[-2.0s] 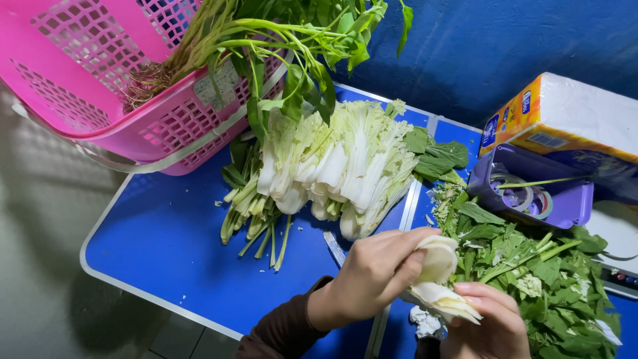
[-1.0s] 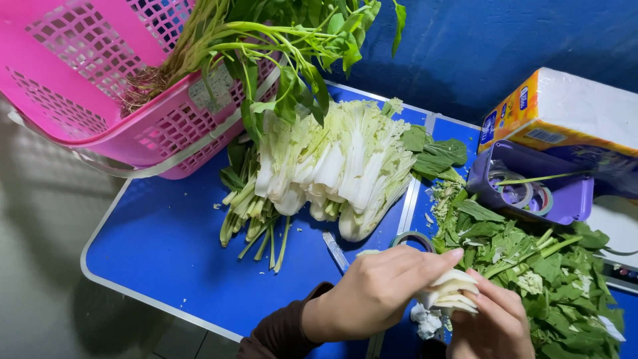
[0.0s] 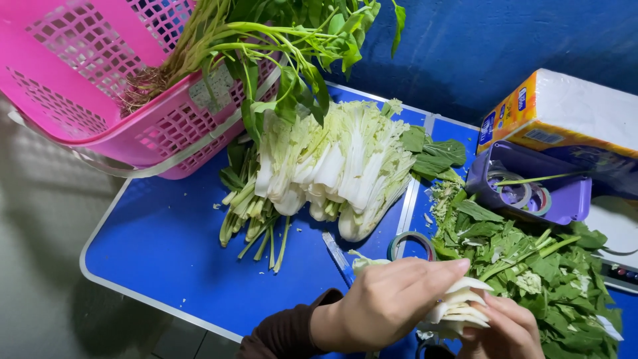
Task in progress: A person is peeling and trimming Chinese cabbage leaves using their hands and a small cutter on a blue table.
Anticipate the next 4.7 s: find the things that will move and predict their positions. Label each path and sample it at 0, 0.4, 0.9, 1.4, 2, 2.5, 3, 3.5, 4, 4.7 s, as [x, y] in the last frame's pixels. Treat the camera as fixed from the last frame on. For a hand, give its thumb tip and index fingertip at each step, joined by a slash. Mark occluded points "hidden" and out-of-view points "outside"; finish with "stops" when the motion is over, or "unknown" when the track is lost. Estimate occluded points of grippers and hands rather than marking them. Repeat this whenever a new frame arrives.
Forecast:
bunch of pale Chinese cabbage leaves: [457, 304] [462, 317] [464, 308] [463, 303] [456, 294] [436, 273] [415, 263] [433, 274] [442, 274] [439, 279]
left hand: [444, 293]/[462, 264] [447, 304]/[464, 271] [441, 301]/[466, 277] [447, 316]/[466, 274] [434, 294]/[463, 262] [431, 270]/[446, 249] [413, 232]/[423, 228] [425, 261]/[439, 230] [430, 284]/[445, 232] [421, 270]/[457, 232]
right hand: [467, 323]/[479, 303] [482, 339]/[495, 325] [461, 331]/[493, 306] [484, 311]/[516, 310] [464, 299]/[484, 301] [444, 303]/[449, 281] [423, 303]/[428, 287] [444, 287]/[460, 269] [451, 284]/[472, 269] [458, 297]/[476, 280]

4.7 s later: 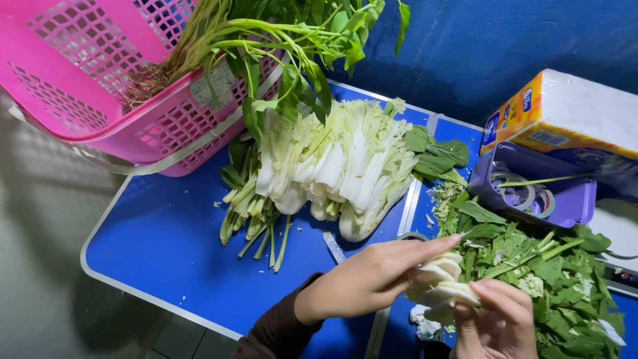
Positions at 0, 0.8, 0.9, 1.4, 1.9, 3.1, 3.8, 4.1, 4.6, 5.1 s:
bunch of pale Chinese cabbage leaves: [442, 283] [442, 292] [442, 293] [452, 297] [449, 292] [437, 263] [462, 287] [457, 281] [466, 289] [453, 283]
left hand: [424, 274]/[461, 237] [426, 278]/[460, 240] [424, 278]/[465, 241] [433, 284]/[471, 247] [434, 271]/[459, 252] [422, 261]/[440, 220] [451, 311]/[477, 260] [448, 298]/[464, 257] [457, 307]/[469, 269] [443, 296]/[452, 271]
right hand: [461, 301]/[480, 285] [478, 317]/[496, 300] [479, 319]/[499, 302] [489, 311]/[509, 295] [488, 317]/[509, 305] [455, 307]/[466, 290] [476, 301]/[514, 299] [481, 298]/[497, 289] [491, 300]/[501, 280] [443, 290]/[477, 292]

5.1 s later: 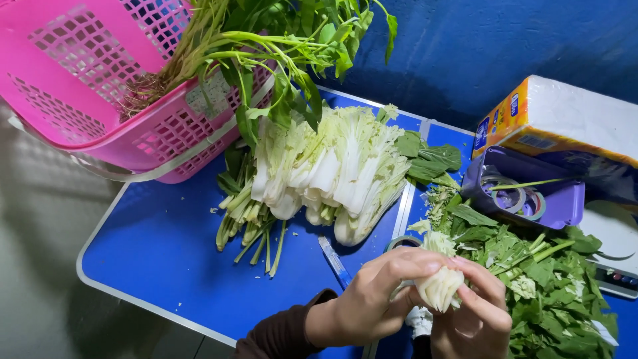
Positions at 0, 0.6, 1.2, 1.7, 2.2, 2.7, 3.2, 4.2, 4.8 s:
bunch of pale Chinese cabbage leaves: [439, 283] [436, 277] [423, 252] [443, 266] [439, 280] [439, 281] [440, 282] [442, 282] [428, 263]
left hand: [428, 296]/[435, 270] [444, 309]/[446, 250] [439, 290]/[434, 226] [437, 293]/[451, 240] [431, 292]/[445, 265] [430, 292]/[443, 265] [432, 291]/[444, 267] [435, 295]/[448, 261] [437, 289]/[442, 237]
right hand: [431, 290]/[462, 291] [450, 304]/[454, 277] [430, 297]/[431, 265] [452, 284]/[466, 267] [454, 312]/[473, 285] [446, 311]/[473, 283] [448, 309]/[471, 282] [451, 311]/[474, 297] [443, 303]/[438, 277]

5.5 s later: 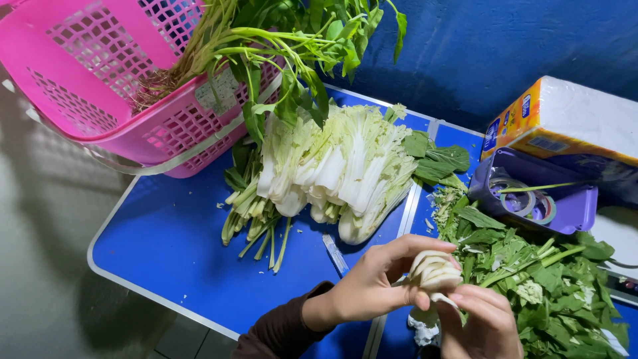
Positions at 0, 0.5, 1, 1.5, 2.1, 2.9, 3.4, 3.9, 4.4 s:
bunch of pale Chinese cabbage leaves: [434, 272] [360, 232] [399, 278] [389, 276] [311, 228] [316, 234] [327, 240] [333, 242] [337, 235]
single Chinese cabbage leaf: [435, 305] [503, 317] [420, 302] [426, 216] [369, 187] [358, 165] stops
left hand: [429, 307]/[450, 248] [363, 246]/[363, 200] [406, 292]/[427, 264] [402, 299]/[419, 251] [325, 238]/[310, 192] [336, 245]/[325, 205] [346, 253]/[336, 210] [351, 255]/[344, 214] [355, 246]/[348, 209]
right hand: [440, 298]/[455, 297] [526, 299]/[563, 287] [428, 271]/[429, 252] [452, 221]/[459, 214] [373, 207]/[373, 204] [389, 235]/[393, 215] [431, 296]/[434, 279] [446, 297]/[446, 276] [427, 290]/[426, 295]

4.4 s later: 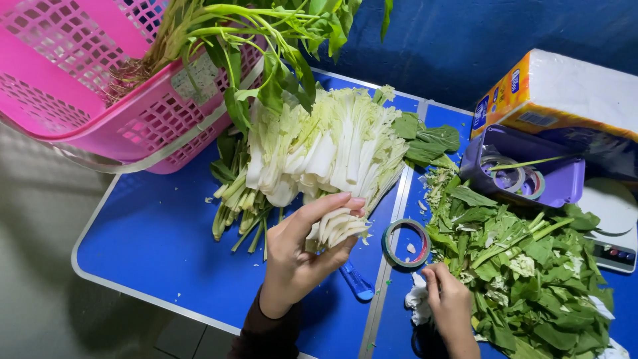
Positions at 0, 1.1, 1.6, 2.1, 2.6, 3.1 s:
bunch of pale Chinese cabbage leaves: [337, 228] [346, 208] [336, 219] [336, 236] [346, 235] [365, 232]
left hand: [356, 238]/[347, 200] [363, 216]/[352, 181] [358, 229]/[349, 190] [358, 243]/[351, 205] [367, 245]/[361, 203] [385, 240]/[380, 203]
right hand: [425, 272]/[424, 278] [401, 261]/[397, 254] [350, 272]/[352, 264] [341, 266]/[355, 256] [346, 263]/[355, 252] [347, 264]/[357, 257]

